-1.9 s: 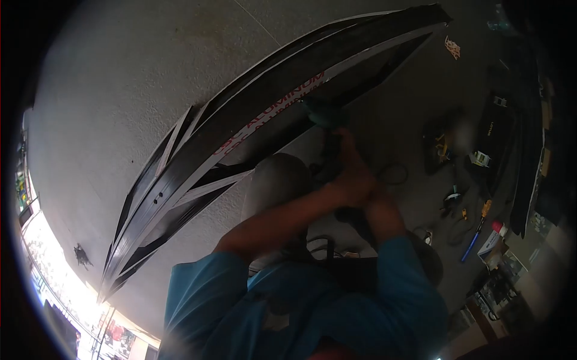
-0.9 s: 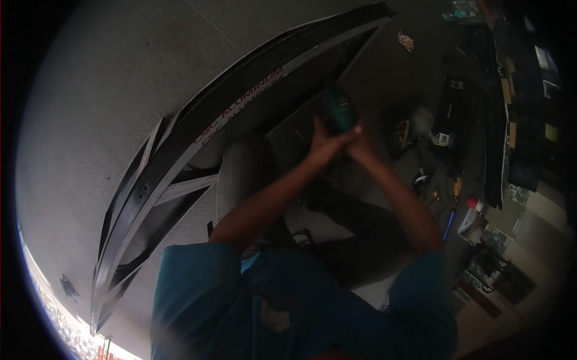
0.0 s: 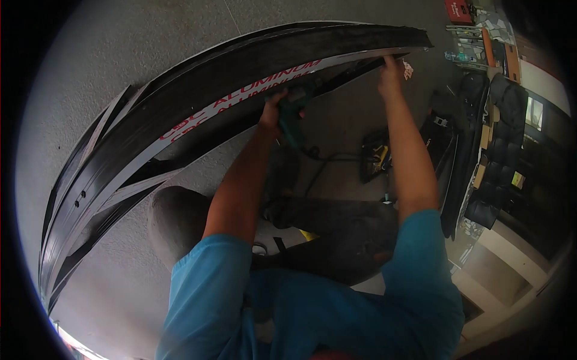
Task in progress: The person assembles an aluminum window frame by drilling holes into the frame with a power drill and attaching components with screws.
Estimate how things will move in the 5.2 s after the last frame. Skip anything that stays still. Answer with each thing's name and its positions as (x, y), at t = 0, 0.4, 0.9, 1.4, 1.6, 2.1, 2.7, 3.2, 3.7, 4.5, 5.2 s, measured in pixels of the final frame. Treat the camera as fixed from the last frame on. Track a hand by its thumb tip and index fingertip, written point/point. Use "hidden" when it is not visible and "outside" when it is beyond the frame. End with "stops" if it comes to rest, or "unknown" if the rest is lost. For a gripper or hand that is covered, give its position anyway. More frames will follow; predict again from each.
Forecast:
green power drill: (292, 110) (291, 116) (293, 120) (296, 130) (297, 132) (297, 131) (299, 130) (305, 129) (304, 128) (302, 127) (307, 123)

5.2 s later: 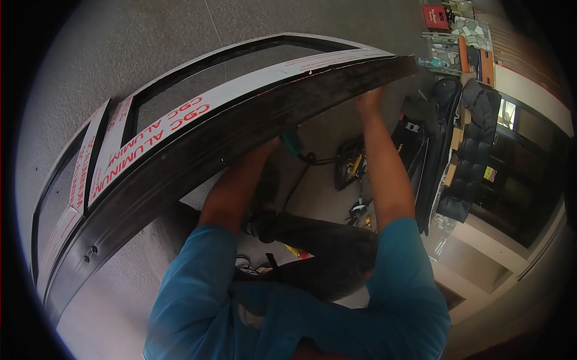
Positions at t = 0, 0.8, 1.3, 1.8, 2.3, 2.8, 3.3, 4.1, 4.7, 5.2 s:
green power drill: (291, 142) (340, 160) (399, 208) (385, 180) (356, 152) (355, 145) (353, 131) (355, 129) (353, 129) (354, 121)
black aluminum window frame: (171, 166) (193, 164) (193, 164) (217, 141) (201, 122) (199, 105) (199, 110) (204, 104) (202, 102) (195, 102)
left hand: (281, 98)/(296, 101) (343, 178)/(330, 160) (381, 230)/(402, 208) (368, 97)/(406, 92) (358, 118)/(368, 89) (350, 121)/(364, 96) (352, 131)/(372, 116) (363, 107)/(397, 78) (360, 105)/(395, 76) (358, 106)/(390, 70)
right hand: (369, 71)/(370, 64) (341, 177)/(343, 153) (403, 220)/(392, 199) (385, 188)/(379, 166) (354, 159)/(347, 137) (352, 149)/(345, 128) (351, 134)/(342, 113) (351, 134)/(346, 115) (350, 131)/(345, 112) (351, 125)/(344, 107)

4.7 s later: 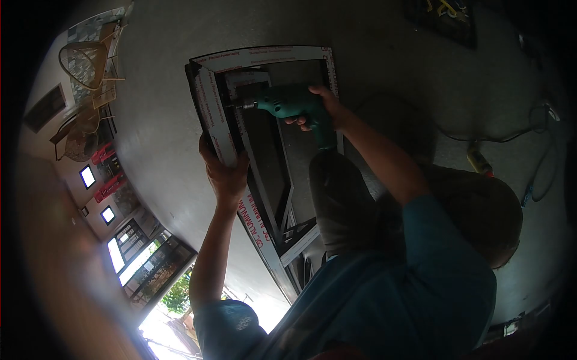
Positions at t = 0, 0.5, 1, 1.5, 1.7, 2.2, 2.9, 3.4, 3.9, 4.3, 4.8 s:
green power drill: (294, 104) (289, 96) (286, 100) (287, 95) (286, 96) (386, 82) (396, 71) (381, 89) (381, 89) (381, 89) (396, 76)
black aluminum window frame: (263, 200) (263, 202) (263, 202) (263, 203) (262, 204) (267, 200) (276, 213) (282, 206) (285, 196) (285, 205) (278, 208)
left hand: (242, 155)/(206, 132) (244, 154)/(206, 132) (244, 155)/(207, 133) (244, 153)/(208, 133) (245, 152)/(208, 132) (242, 152)/(205, 133) (234, 162)/(208, 137) (231, 168)/(207, 141) (234, 169)/(204, 141) (236, 169)/(214, 139) (237, 161)/(227, 138)
right hand: (311, 85)/(284, 98) (306, 80)/(281, 95) (303, 85)/(278, 100) (304, 80)/(279, 93) (304, 81)/(280, 94) (404, 84)/(380, 81) (409, 63)/(408, 65) (275, 127)/(271, 129) (259, 129)/(257, 129) (305, 99)/(300, 95) (395, 88)/(422, 90)

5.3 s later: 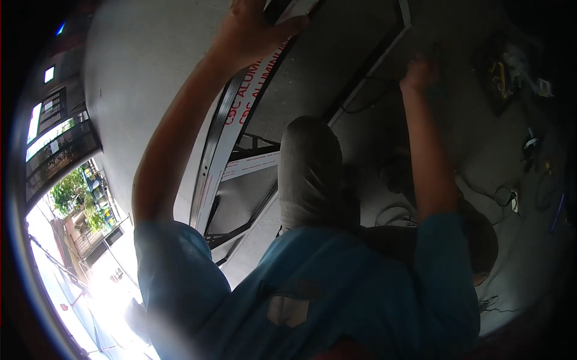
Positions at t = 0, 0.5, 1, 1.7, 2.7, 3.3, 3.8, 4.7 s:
green power drill: (430, 67) hidden hidden hidden (437, 81) (440, 68) (462, 46) (378, 16)
black aluminum window frame: (248, 112) (234, 166) (231, 171) (230, 174) (242, 114) (271, 82) (278, 78) (319, 21)
left hand: (303, 15)/outside (226, 202)/(236, 185) (216, 194)/(223, 181) (230, 196)/(231, 189) (245, 73)/(226, 46) outside outside outside
right hand: (418, 52)/(420, 53) (216, 188)/(195, 177) (212, 193)/(192, 185) (209, 193)/(189, 186) (429, 105)/(428, 93) (447, 83)/(444, 79) (488, 63)/(455, 41) (403, 19)/(364, 14)

